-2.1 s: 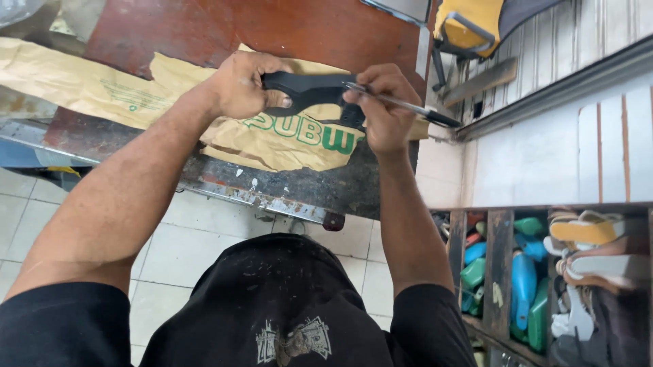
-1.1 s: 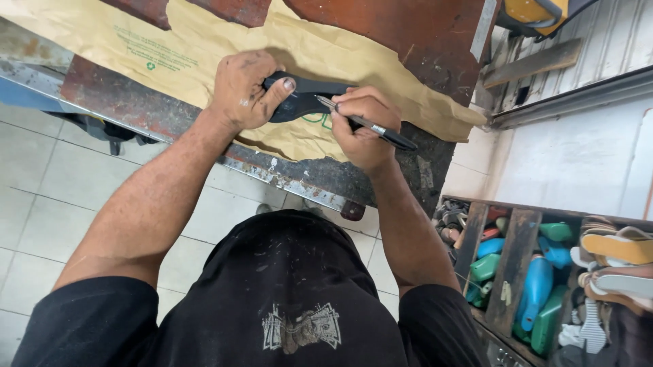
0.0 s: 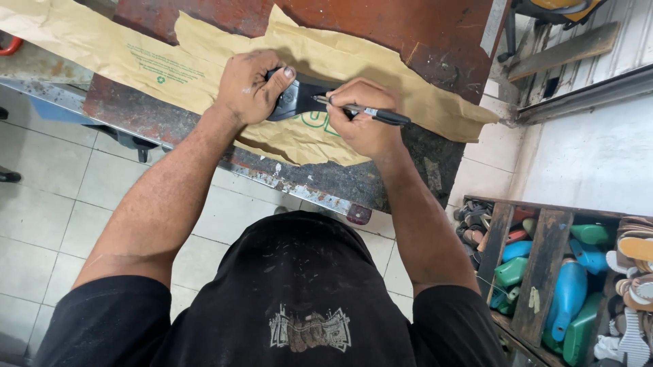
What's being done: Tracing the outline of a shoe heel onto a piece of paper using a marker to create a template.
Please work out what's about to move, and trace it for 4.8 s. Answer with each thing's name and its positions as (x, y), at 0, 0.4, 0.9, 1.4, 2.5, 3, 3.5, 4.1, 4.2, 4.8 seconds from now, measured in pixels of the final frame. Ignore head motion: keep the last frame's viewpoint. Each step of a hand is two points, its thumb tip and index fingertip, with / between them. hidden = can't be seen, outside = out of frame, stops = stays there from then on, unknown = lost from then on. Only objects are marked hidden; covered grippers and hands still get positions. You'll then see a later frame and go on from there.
black high-heel shoe sole: (309, 97) (308, 94) (309, 92) (316, 98) (309, 89) (311, 98) (312, 96) (309, 83) (308, 80) (307, 78)
pen with black cap: (363, 110) (362, 102) (360, 105) (372, 79) (342, 122) (347, 131) (344, 133) (356, 109) (352, 110) (348, 84)
left hand: (291, 69)/(268, 83) (292, 62)/(266, 82) (292, 58)/(265, 79) (299, 113)/(304, 68) (276, 103)/(293, 63) (272, 114)/(281, 75) (272, 112)/(281, 73) (274, 84)/(293, 69) (274, 76)/(291, 64) (274, 80)/(282, 65)
right hand: (330, 100)/(331, 108) (330, 95)/(329, 100) (326, 97)/(330, 106) (333, 77)/(340, 79) (314, 110)/(316, 114) (319, 117)/(324, 121) (315, 119)/(320, 123) (330, 96)/(328, 96) (318, 90)/(324, 100) (316, 75)/(319, 81)

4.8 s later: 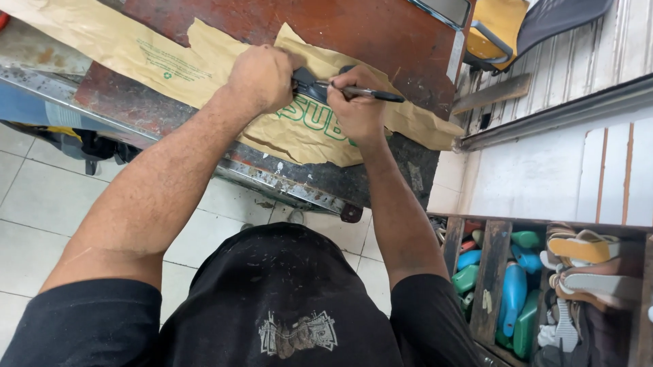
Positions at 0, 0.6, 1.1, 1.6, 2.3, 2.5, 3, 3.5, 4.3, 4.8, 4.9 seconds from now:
black high-heel shoe sole: (313, 88) (312, 86) (315, 89) (322, 111) (302, 116) (301, 118) (303, 118) (321, 104) (315, 94) (341, 76) (341, 75)
pen with black cap: (359, 92) (361, 94) (358, 104) (385, 108) (370, 120) (367, 119) (366, 122) (399, 114) (348, 125) (416, 66) (410, 64)
left hand: (284, 87)/(292, 74) (284, 87)/(293, 76) (289, 92)/(301, 72) (296, 118)/(301, 82) (278, 127)/(288, 96) (287, 120)/(290, 99) (285, 117)/(292, 100) (288, 122)/(300, 72) (288, 110)/(293, 70) (303, 97)/(323, 60) (300, 104)/(323, 65)
right hand: (331, 83)/(336, 87) (331, 89)/(335, 97) (327, 104)/(333, 112) (371, 93)/(364, 87) (330, 115)/(339, 119) (331, 117)/(337, 117) (332, 117)/(336, 121) (369, 103)/(374, 111) (323, 122)/(323, 126) (378, 89)/(395, 69) (372, 93)/(389, 71)

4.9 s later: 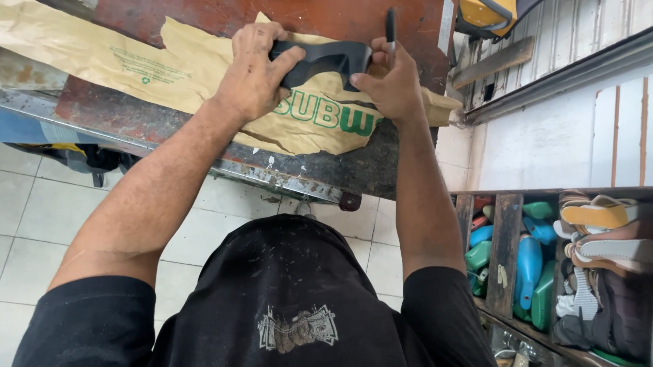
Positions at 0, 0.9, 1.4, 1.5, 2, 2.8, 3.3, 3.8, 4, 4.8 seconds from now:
black high-heel shoe sole: (319, 59) (314, 68) (316, 70) (314, 72) (314, 69) (314, 72) (316, 70) (317, 69) (323, 65) (319, 69)
pen with black cap: (391, 39) (380, 52) (381, 68) (384, 71) (388, 70) (379, 73) (383, 74) (381, 71) (381, 70) (421, 62)
left hand: (281, 94)/(298, 51) (273, 75)/(255, 44) (273, 68)/(255, 41) (271, 68)/(252, 43) (262, 65)/(249, 44) (259, 69)/(246, 54) (264, 65)/(248, 44) (263, 52)/(239, 30) (313, 61)/(309, 47) (304, 69)/(305, 73)
right hand: (354, 75)/(370, 49) (358, 90)/(372, 43) (359, 95)/(372, 51) (360, 95)/(373, 53) (358, 91)/(375, 52) (360, 93)/(375, 51) (361, 97)/(374, 53) (359, 95)/(374, 51) (359, 95)/(374, 49) (403, 55)/(393, 62)

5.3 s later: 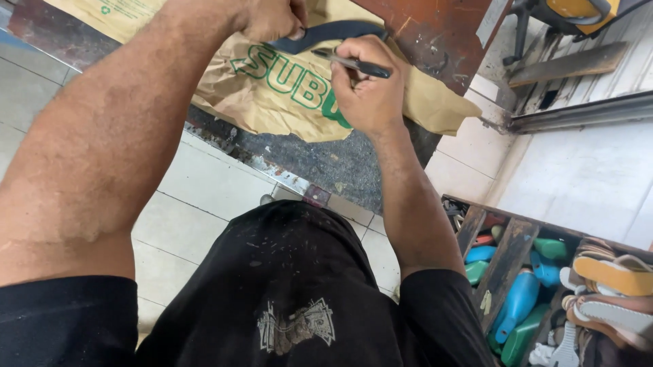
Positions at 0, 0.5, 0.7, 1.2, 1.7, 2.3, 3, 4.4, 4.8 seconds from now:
black high-heel shoe sole: (318, 34) (321, 31) (320, 30) (304, 29) (309, 29) (314, 33) (324, 31) (323, 33) (318, 37)
pen with black cap: (353, 64) (341, 61) (348, 63) (365, 68) (355, 74) (342, 53) (327, 52) (333, 50) (315, 56)
left hand: (298, 34)/(305, 30) (305, 30)/(308, 27) (300, 31)/(307, 26) (285, 27)/(290, 24) (288, 27)/(291, 25) (303, 28)/(308, 24) (317, 29)/(319, 21) (314, 33)/(316, 23) (319, 31)/(321, 23)
right hand: (338, 58)/(339, 57) (328, 59)/(323, 61) (332, 61)/(327, 63) (357, 70)/(354, 69) (344, 72)/(339, 69) (332, 58)/(323, 57) (316, 54)/(309, 53) (321, 49)/(315, 54) (309, 60)/(299, 60)

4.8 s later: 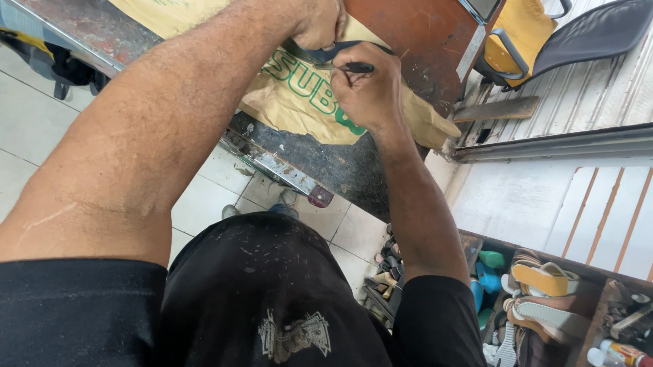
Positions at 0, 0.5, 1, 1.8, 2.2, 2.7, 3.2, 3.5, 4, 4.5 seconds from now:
black high-heel shoe sole: (329, 53) (333, 51) (333, 51) (332, 52) (332, 49) (328, 50) (338, 45) (329, 46) (337, 42) (322, 2)
pen with black cap: (349, 67) (324, 77) (319, 77) (350, 84) (329, 80) (375, 89) (413, 40) (394, 28) (394, 15) outside
left hand: (330, 48)/(332, 41) (329, 46)/(332, 45) (323, 37)/(333, 41) (332, 48)/(335, 42) (331, 43)/(329, 42) (326, 46)/(332, 41) (315, 34)/(323, 38) (308, 33)/(312, 36) (324, 42)/outside (330, 8)/outside
right hand: (342, 70)/(336, 68) (314, 74)/(310, 72) (306, 73)/(305, 67) (338, 79)/(335, 82) (317, 76)/(312, 72) (357, 75)/(358, 84) (393, 33)/(403, 36) (379, 27)/(380, 19) (375, 16)/(378, 15) (368, 0)/outside

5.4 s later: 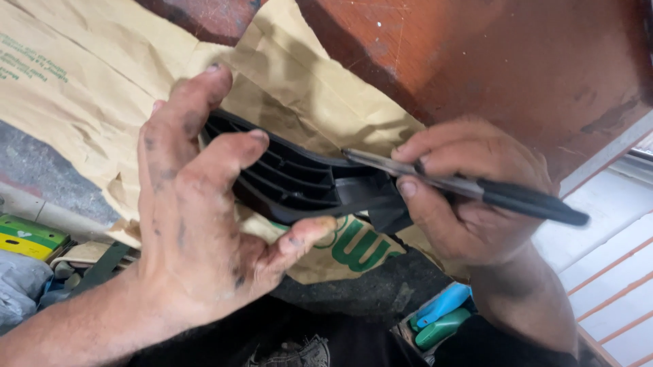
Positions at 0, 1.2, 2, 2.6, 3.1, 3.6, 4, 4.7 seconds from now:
black high-heel shoe sole: (304, 183) (335, 173) (343, 229) (307, 167) (305, 170) (304, 171) (296, 175) (276, 189)
pen with black cap: (464, 188) (377, 133) (461, 151) (458, 174) (448, 180) (443, 180) (391, 179) (348, 175)
left hand: (320, 218)/(249, 140) (320, 161)/(253, 86) (336, 254)/(277, 166) (321, 207)/(269, 142) (318, 202)/(267, 138) (316, 195)/(255, 133) (327, 205)/(255, 136) (315, 229)/(233, 165)
right hand: (402, 174)/(420, 166) (408, 116)/(410, 126) (413, 144)/(439, 152) (401, 161)/(421, 157) (391, 161)/(408, 168) (388, 161)/(407, 165) (344, 165)/(343, 171) (321, 154)/(315, 178)

